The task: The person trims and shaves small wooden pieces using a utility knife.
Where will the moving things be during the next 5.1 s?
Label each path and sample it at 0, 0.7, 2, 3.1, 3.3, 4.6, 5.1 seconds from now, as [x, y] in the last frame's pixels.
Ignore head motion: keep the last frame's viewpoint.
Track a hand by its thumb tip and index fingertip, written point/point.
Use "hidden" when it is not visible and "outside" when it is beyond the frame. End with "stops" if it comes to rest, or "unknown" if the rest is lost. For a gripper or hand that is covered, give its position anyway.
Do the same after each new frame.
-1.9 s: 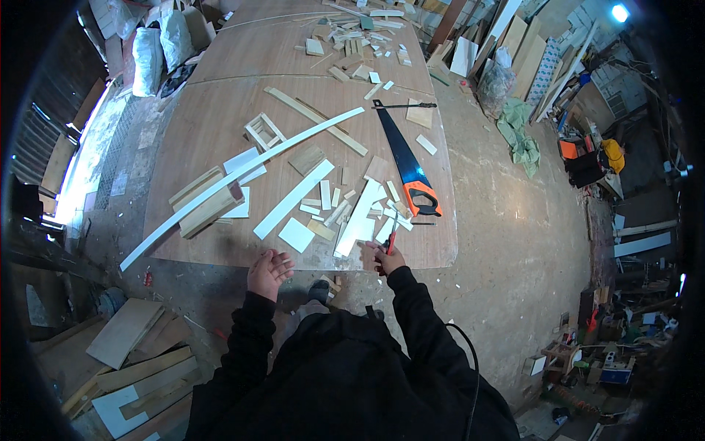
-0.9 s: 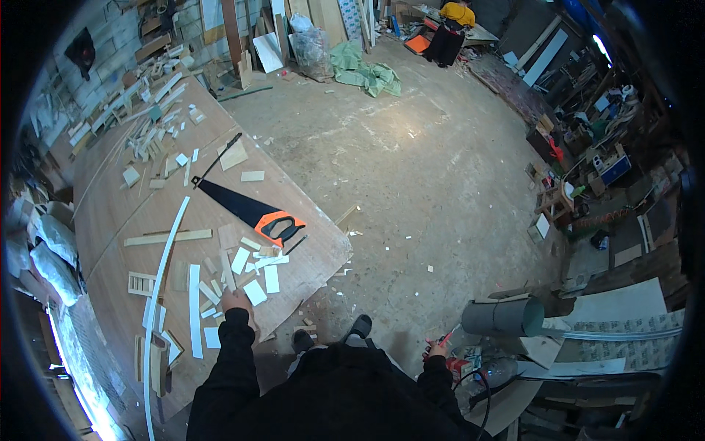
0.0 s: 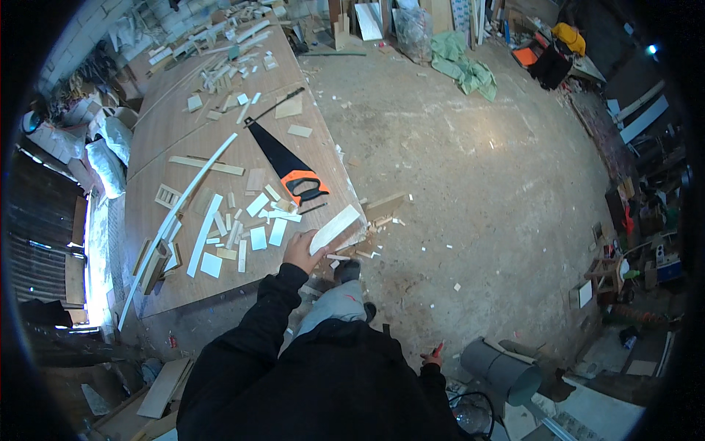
red utility knife: [438, 349] [469, 330] [453, 280] [372, 227] [370, 227] [371, 218] [428, 218]
thin wooden strip with one white face: [325, 236] [354, 220] [354, 221] [359, 216] [358, 217] [357, 218] [352, 220]
left hand: [325, 250]/[316, 232] [362, 228]/[357, 210] [364, 228]/[360, 214] [364, 223]/[360, 213] [364, 225]/[360, 215] stops
right hand: [420, 353]/[429, 352] [455, 334]/[459, 333] [442, 288]/[447, 285] [376, 242]/[374, 220] [376, 242]/[373, 221] [375, 235]/[375, 213] [420, 227]/[433, 211]

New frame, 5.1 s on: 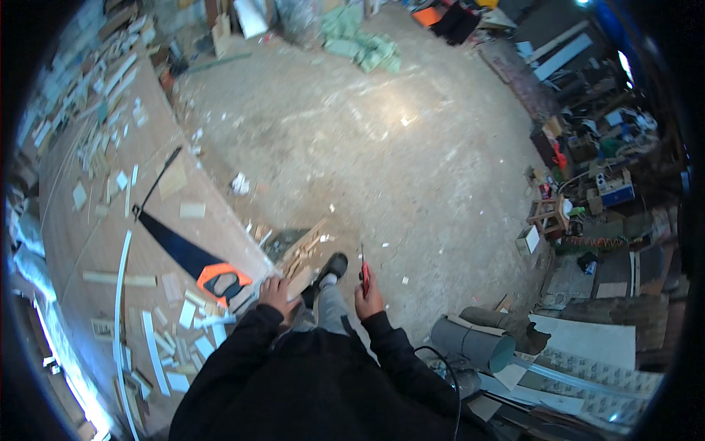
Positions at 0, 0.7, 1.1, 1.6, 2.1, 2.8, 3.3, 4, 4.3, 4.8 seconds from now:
red utility knife: [365, 273] [404, 289] [441, 315] [445, 317] [425, 327] [438, 325] [425, 329] [420, 329] [419, 330] [409, 332]
thin wooden strip with one white face: [284, 293] [354, 308] [388, 339] [384, 346] [369, 360] [371, 354] [358, 365] [357, 363] [357, 365] [353, 372]
left hand: [298, 298]/[289, 281] [357, 321]/[357, 300] [386, 350]/[384, 328] [354, 361]/[347, 347] [330, 372]/[318, 361] [336, 343]/[322, 325] [308, 352]/[304, 341] [311, 356]/[308, 350] [309, 356]/[310, 353] [318, 366]/[311, 360]
right hand: [359, 286]/[368, 264] [387, 295]/[396, 293] [424, 327]/[432, 326] [426, 334]/[435, 330] [409, 348]/[417, 341] [421, 348]/[429, 340] [411, 351]/[419, 342] [406, 350]/[414, 341] [407, 351]/[414, 342] [397, 352]/[405, 343]

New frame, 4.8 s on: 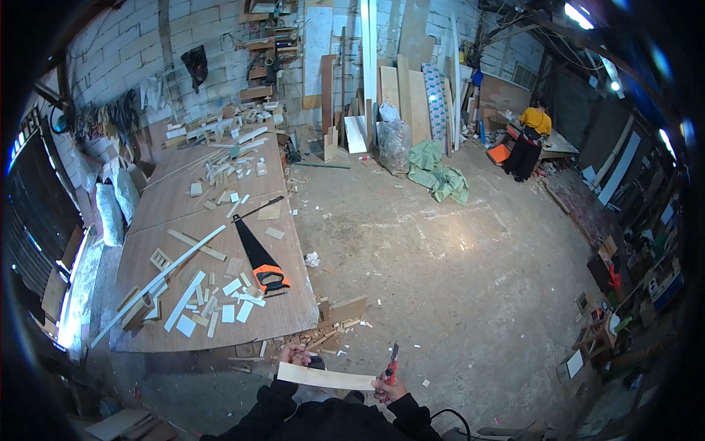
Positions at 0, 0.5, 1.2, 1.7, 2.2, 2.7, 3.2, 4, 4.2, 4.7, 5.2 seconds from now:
red utility knife: [391, 368] [388, 361] [346, 333] [388, 396] outside [400, 432] [382, 418] [324, 320] stops
thin wooden strip with one white face: [327, 379] [326, 371] [292, 337] [302, 319] [310, 317] stops
left hand: [302, 355]/[300, 348] [295, 358]/[295, 360] [294, 351]/[301, 330] [307, 328]/[308, 314] [318, 324]/[318, 311] stops
right hand: [374, 383]/[385, 380] [367, 371]/[379, 372] [327, 341]/[339, 343] [374, 393]/[375, 398] outside [388, 429]/[386, 435] [374, 418]/[378, 417] [326, 330]/[328, 316] [326, 329]/[327, 315] stops

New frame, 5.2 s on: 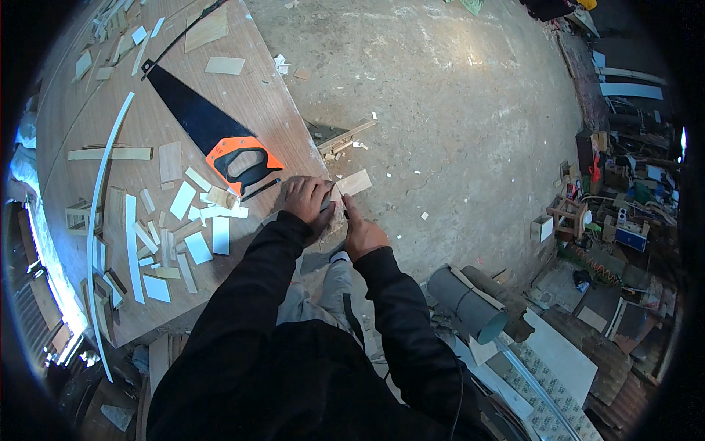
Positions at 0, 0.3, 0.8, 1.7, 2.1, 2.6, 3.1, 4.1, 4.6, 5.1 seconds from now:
red utility knife: [345, 205] [347, 206] [345, 206] [346, 208] [345, 205] [347, 206] [351, 214] [398, 278] [410, 322] [488, 250]
thin wooden strip with one white face: [325, 194] [325, 193] [325, 195] [324, 200] [323, 197] [324, 196] [324, 196] [323, 195] [346, 186] [474, 268]
left hand: [333, 205]/[328, 188] [333, 208]/[328, 192] [333, 205]/[328, 189] [336, 208]/[329, 191] [334, 205]/[329, 188] [333, 205]/[328, 189] [334, 204]/[330, 189] [336, 202]/[329, 182] [352, 200]/[346, 178] [470, 278]/[476, 261]
right hand: [350, 221]/[348, 194] [353, 229]/[350, 197] [351, 227]/[349, 195] [353, 232]/[350, 198] [352, 228]/[349, 196] [354, 231]/[351, 197] [357, 234]/[353, 203] [395, 285]/[400, 269] [404, 322]/[406, 316] [482, 263]/[485, 247]

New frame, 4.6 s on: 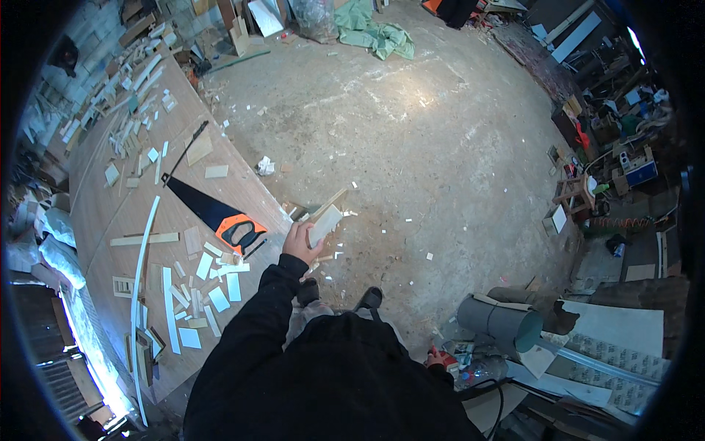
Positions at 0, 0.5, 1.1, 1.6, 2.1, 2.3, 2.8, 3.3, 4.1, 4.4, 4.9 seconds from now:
red utility knife: [434, 353] [456, 249] [451, 280] [456, 278] [464, 278] [453, 275] [402, 269] [406, 256] [325, 241] stops
thin wooden strip with one white face: [313, 234] [369, 239] [398, 256] [419, 252] [426, 254] [417, 256] [355, 261] [304, 243] stops
left hand: [321, 243]/[311, 228] [377, 251]/[360, 230] [415, 268]/[388, 250] [427, 267]/[413, 249] [432, 268]/[417, 249] [423, 268]/[410, 248] [367, 264]/[353, 247] [317, 245]/[308, 230] stops
right hand: [428, 354]/[428, 348] [454, 262]/[453, 248] [453, 291]/[453, 262] [460, 291]/[459, 263] [465, 289]/[466, 262] [457, 289]/[455, 263] [409, 281]/[403, 259] [407, 265]/[405, 254] [333, 252]/[323, 232] stops

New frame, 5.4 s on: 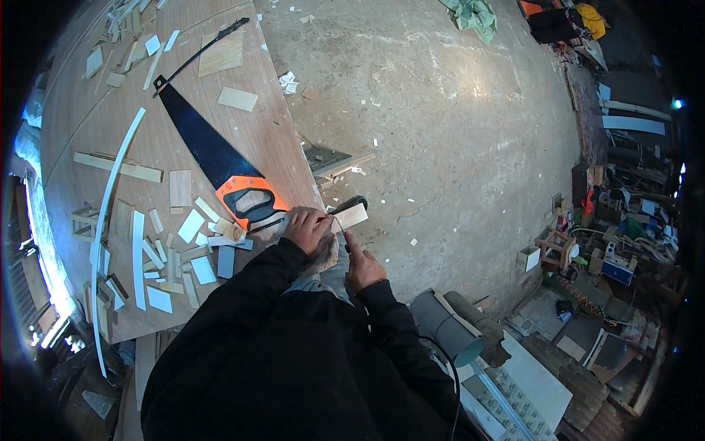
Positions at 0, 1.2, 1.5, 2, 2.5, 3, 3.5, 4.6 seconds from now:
red utility knife: [347, 240] [371, 264] [344, 240] [344, 241] stops
right hand: [352, 257]/[350, 230] [375, 280]/[376, 253] [348, 261]/[347, 233] [348, 259]/[347, 233] [347, 259]/[345, 232] [347, 259]/[346, 231] [347, 259]/[345, 231] [346, 272]/[343, 238]

